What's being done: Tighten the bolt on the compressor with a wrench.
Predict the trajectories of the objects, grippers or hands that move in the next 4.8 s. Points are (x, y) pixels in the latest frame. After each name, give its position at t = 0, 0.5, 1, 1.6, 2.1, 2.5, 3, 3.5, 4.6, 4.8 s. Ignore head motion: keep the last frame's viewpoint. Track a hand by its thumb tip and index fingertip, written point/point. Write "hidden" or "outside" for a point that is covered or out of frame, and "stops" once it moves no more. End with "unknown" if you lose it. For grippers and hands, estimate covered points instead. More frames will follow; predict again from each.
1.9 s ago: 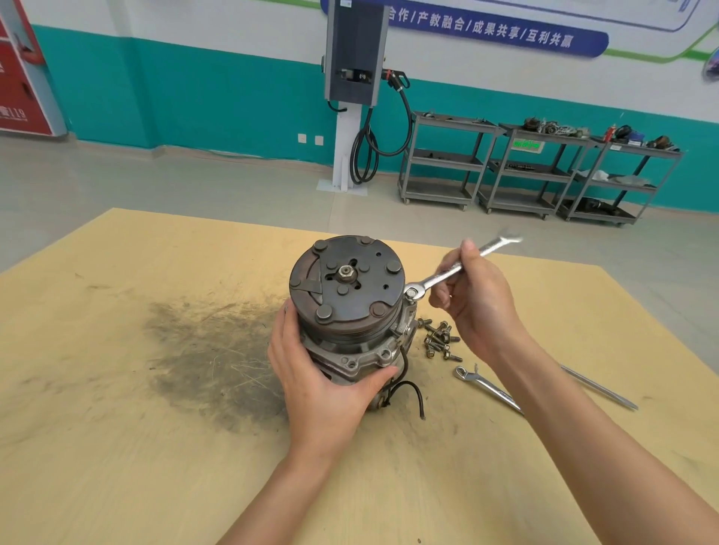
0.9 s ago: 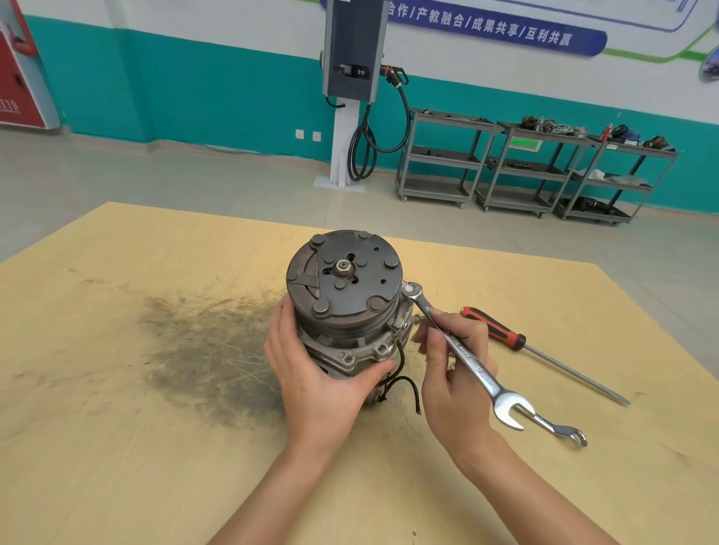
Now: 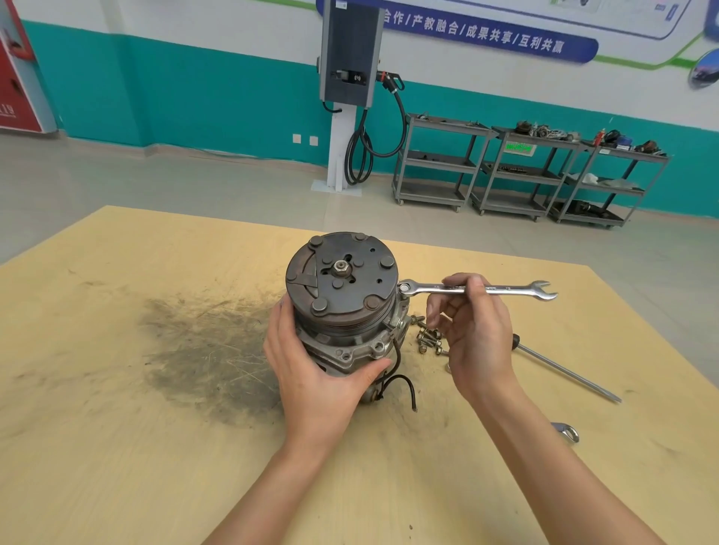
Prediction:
silver open-end wrench: (476, 290) (472, 335) (463, 345) (489, 326) (430, 318) (419, 289) (470, 339) (434, 420) stops
short hex bolt: hidden hidden hidden hidden hidden hidden hidden hidden (424, 306) (401, 306)
left hand: (389, 356)/(297, 295) (389, 355)/(297, 295) (389, 355)/(296, 293) (388, 363)/(293, 289) (285, 262)/(320, 265) (283, 279)/(294, 264) (249, 299)/(250, 274) (311, 360)/(296, 293) (350, 385)/(292, 294) (350, 386)/(294, 294)
right hand: (470, 279)/(445, 288) (444, 316)/(434, 312) (429, 330)/(426, 314) (466, 300)/(444, 302) (406, 295)/(407, 300) (390, 273)/(385, 275) (449, 330)/(430, 325) (440, 418)/(403, 393) (426, 294)/(421, 293) (405, 293)/(398, 292)

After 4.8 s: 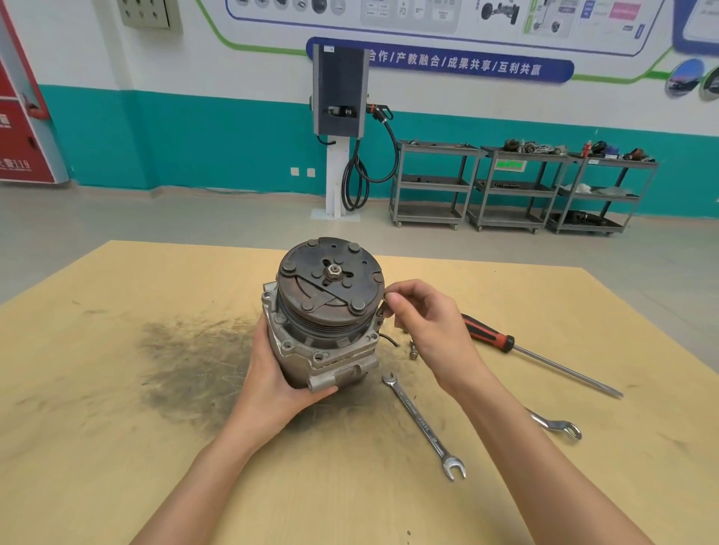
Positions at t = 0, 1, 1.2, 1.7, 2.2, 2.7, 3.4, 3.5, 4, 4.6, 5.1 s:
right hand: (389, 294)/(381, 293) (377, 304)/(385, 312) (376, 309)/(390, 313) (387, 308)/(375, 293) (381, 312)/(373, 294) (378, 316)/(371, 302) (378, 317)/(382, 315) (386, 315)/(379, 309) (390, 312)/(383, 304) (381, 316)/(385, 310) (383, 317)/(387, 304)

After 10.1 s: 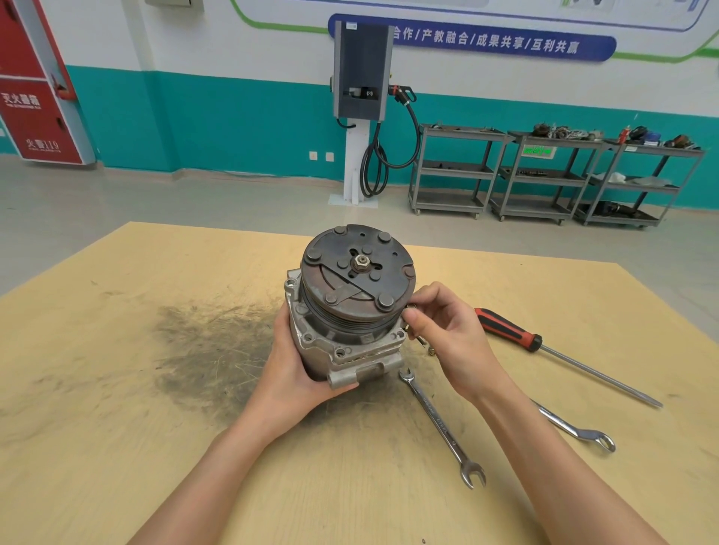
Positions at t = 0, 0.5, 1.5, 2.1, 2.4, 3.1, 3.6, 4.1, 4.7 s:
silver open-end wrench: (440, 426) (440, 426) (440, 426) (440, 426) (441, 425) (475, 378) (528, 290) (487, 293) (458, 279)
right hand: (401, 313)/(403, 308) (401, 312)/(406, 308) (401, 316)/(404, 303) (408, 311)/(413, 301) (425, 410)/(445, 411) (468, 371)/(459, 333) (533, 263)/(496, 294) (506, 264)/(458, 295) (460, 248)/(437, 283)

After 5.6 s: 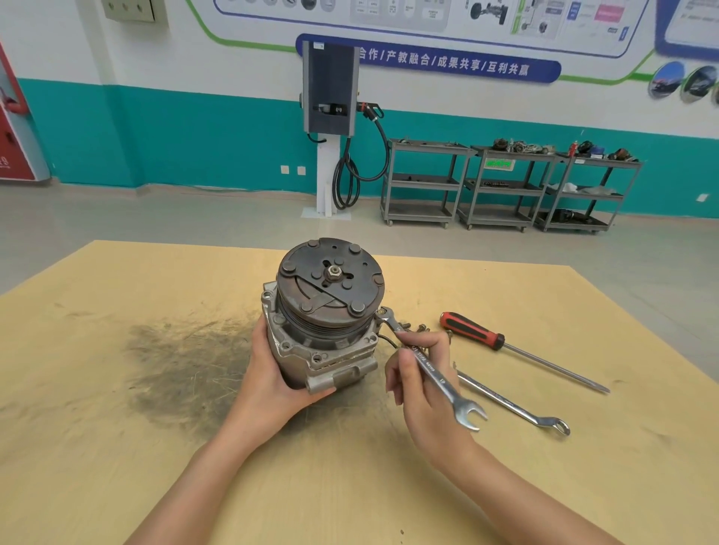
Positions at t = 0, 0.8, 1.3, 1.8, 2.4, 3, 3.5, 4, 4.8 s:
silver open-end wrench: (429, 366) (446, 292) (412, 281) (434, 305) (411, 285) (441, 339) (413, 379) (429, 366) (439, 326)
right hand: (404, 349)/(401, 344) (448, 280)/(421, 296) (412, 265)/(399, 288) (435, 289)/(413, 307) (408, 268)/(396, 289) (434, 320)/(416, 326) (394, 366)/(394, 343) (425, 344)/(397, 335) (439, 310)/(416, 317)

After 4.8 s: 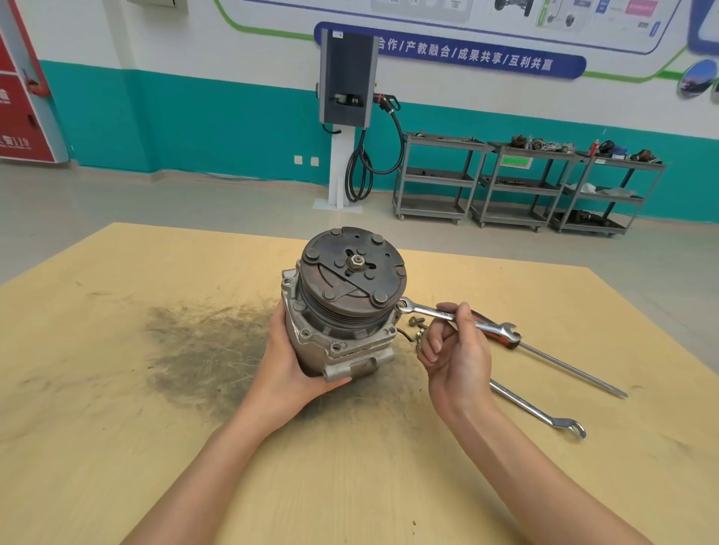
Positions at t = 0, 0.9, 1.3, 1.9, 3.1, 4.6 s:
silver open-end wrench: (461, 320) (461, 311) (482, 343) (476, 402) stops
left hand: (358, 376)/(299, 290) (358, 376)/(297, 289) (358, 376)/(296, 289) (359, 377)/(300, 290) (359, 378)/(295, 301) (359, 381)/(290, 308)
right hand: (459, 305)/(435, 310) (459, 294)/(436, 302) (460, 320)/(472, 361) (440, 353)/(452, 336) (382, 317)/(373, 219) (424, 325)/(420, 323)

